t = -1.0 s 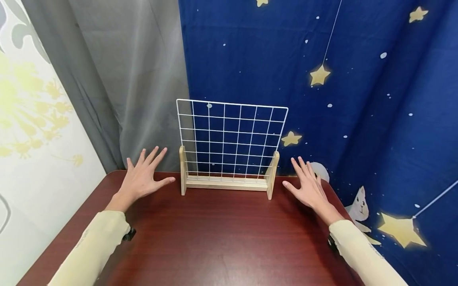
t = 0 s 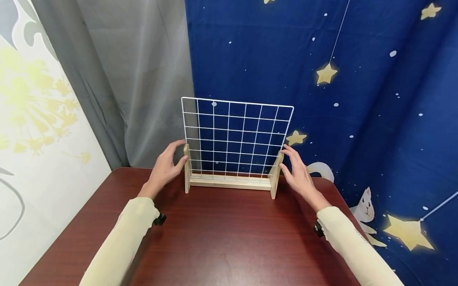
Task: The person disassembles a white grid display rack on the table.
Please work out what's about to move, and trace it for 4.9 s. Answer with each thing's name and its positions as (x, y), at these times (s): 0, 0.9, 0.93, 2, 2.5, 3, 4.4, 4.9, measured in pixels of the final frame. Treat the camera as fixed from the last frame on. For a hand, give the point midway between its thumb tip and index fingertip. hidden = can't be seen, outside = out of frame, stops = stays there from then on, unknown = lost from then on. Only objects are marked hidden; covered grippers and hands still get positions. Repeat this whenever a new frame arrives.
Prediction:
left hand: (182, 149) (182, 151) (182, 151) (181, 151) (181, 152) (179, 158) stops
right hand: (277, 158) (276, 156) (276, 156) (276, 156) (276, 156) (276, 156) (224, 153) (216, 148)

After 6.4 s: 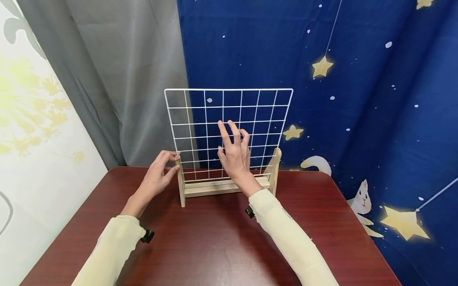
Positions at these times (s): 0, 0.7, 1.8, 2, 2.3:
white wire grid panel: (229, 136) (230, 127) (229, 106) (231, 103) (240, 89)
right hand: (216, 134) (218, 124) (216, 102) (217, 99) (224, 90)

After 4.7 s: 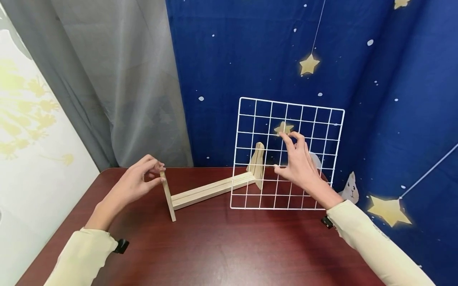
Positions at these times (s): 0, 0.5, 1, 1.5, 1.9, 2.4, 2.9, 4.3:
white wire grid panel: (285, 156) (281, 162) (280, 165) (280, 169) (279, 171) (273, 176) (266, 193) (255, 206)
wooden rack base: (215, 189) (214, 197) (214, 202) (215, 205) (206, 205) (194, 205) (183, 204) (185, 198)
left hand: (158, 177) (156, 197) (162, 213) (163, 224) (164, 229) (162, 239) (160, 243) (164, 230)
right hand: (273, 150) (272, 155) (271, 156) (271, 161) (271, 162) (262, 167) (251, 182) (240, 198)

